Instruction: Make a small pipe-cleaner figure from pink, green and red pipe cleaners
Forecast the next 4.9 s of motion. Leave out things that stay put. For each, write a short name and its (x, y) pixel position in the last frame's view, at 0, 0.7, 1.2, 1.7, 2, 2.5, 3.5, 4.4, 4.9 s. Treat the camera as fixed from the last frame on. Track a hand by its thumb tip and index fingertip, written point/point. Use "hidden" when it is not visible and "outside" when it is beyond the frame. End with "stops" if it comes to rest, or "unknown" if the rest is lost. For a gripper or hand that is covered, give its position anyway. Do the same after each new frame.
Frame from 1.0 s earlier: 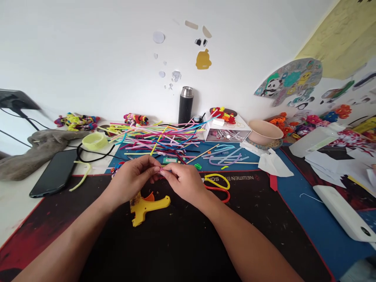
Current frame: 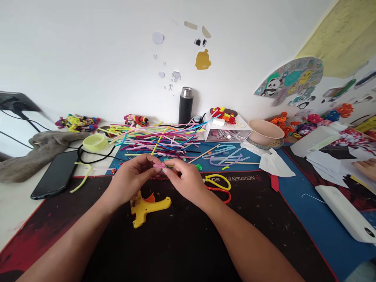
right hand: (163, 169)/(161, 165) (164, 167)/(163, 169) (164, 167)/(165, 169) (162, 167)/(163, 171) (164, 168)/(165, 173) (162, 168)/(163, 174) (162, 171)/(161, 175) (163, 167)/(162, 167) (161, 173)/(159, 175)

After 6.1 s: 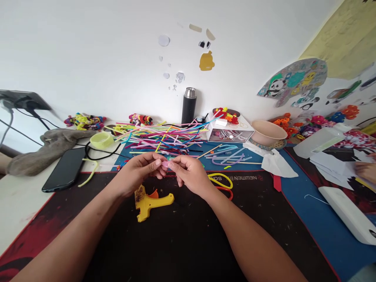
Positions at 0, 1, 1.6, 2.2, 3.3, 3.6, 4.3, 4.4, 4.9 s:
right hand: (166, 162)/(167, 167) (164, 166)/(165, 172) (166, 163)/(167, 167) (163, 169)/(163, 163) (164, 168)/(163, 169) (164, 168)/(163, 164) (166, 169)/(162, 171) (166, 169)/(163, 170) (166, 165)/(165, 171)

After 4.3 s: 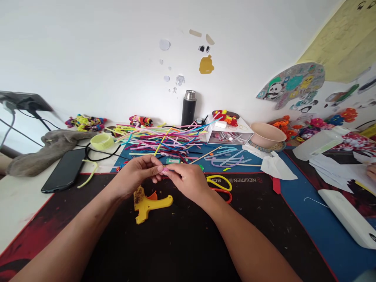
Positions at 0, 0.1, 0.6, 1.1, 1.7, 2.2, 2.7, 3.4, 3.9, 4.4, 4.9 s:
small pink pipe-cleaner piece: (164, 168) (164, 169) (165, 167) (165, 167) (165, 165) (166, 167) (142, 145) (116, 134) (121, 136) (124, 139) (124, 138)
left hand: (167, 167)/(162, 170) (168, 168)/(162, 170) (166, 167)/(162, 169) (168, 164)/(165, 167) (167, 165)/(162, 167) (169, 167)/(165, 168) (145, 149)/(141, 148) (119, 136)/(113, 138) (119, 137)/(117, 138) (122, 138)/(120, 140) (121, 137)/(122, 140)
right hand: (165, 171)/(161, 172) (165, 171)/(162, 172) (166, 166)/(164, 173) (165, 166)/(167, 173) (165, 165)/(164, 167) (165, 169)/(164, 171) (175, 155)/(172, 162) (174, 136)/(174, 139) (179, 152)/(183, 156) (187, 160)/(190, 164) (178, 155)/(177, 158)

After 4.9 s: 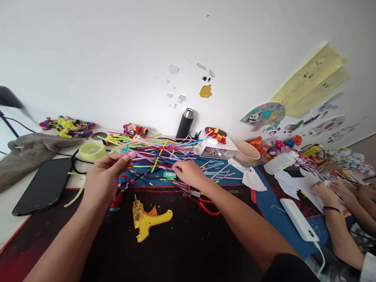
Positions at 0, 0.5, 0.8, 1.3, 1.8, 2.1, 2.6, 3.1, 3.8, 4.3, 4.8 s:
small pink pipe-cleaner piece: (132, 155) (127, 153) (128, 154) (134, 155) (138, 157) (139, 158) (143, 160) (146, 162) (148, 164) (149, 165) (151, 167)
shiny red pipe cleaner: hidden hidden hidden hidden hidden hidden (166, 143) (171, 139) (172, 135) (173, 130) (184, 140)
left hand: (132, 156)/(127, 156) (127, 154)/(122, 155) (127, 153)/(123, 155) (133, 156)/(129, 157) (138, 157)/(135, 160) (140, 157)/(136, 162) (142, 159)/(139, 164) (146, 160)/(142, 165) (148, 162)/(145, 167) (150, 163)/(147, 167) (151, 164)/(149, 169)
right hand: (175, 168)/(173, 171) (176, 156)/(173, 154) (173, 146)/(172, 148) (165, 161)/(166, 163) (178, 151)/(177, 151) (173, 149)/(172, 148) (172, 146)/(172, 149) (174, 141)/(175, 144) (173, 143)/(173, 147) (172, 135)/(172, 139) (187, 140)/(185, 144)

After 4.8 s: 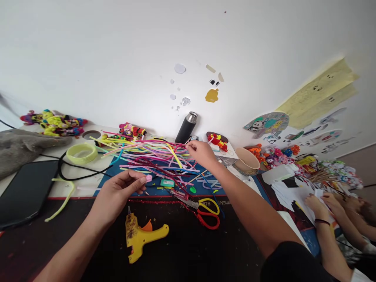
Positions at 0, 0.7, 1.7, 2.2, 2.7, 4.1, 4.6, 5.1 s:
small pink pipe-cleaner piece: (148, 179) (147, 177) (159, 195) (134, 180) (106, 163) (50, 189) (110, 182) (96, 180)
shiny red pipe cleaner: (184, 146) (221, 134) (177, 206) (183, 208) (224, 207) (87, 205) (126, 189) (119, 192)
yellow hot glue gun: (142, 237) (142, 237) (142, 237) (142, 237) (142, 237) (142, 237) (137, 239) (179, 202)
left hand: (149, 177)/(145, 180) (149, 176)/(145, 179) (161, 193)/(158, 190) unknown
right hand: (188, 146)/(186, 150) (223, 119)/(217, 124) (169, 193)/(167, 200) (172, 205)/(174, 211) (226, 192)/(222, 193) (163, 215)/(159, 215) (139, 255)/(140, 231) (181, 209)/(173, 213)

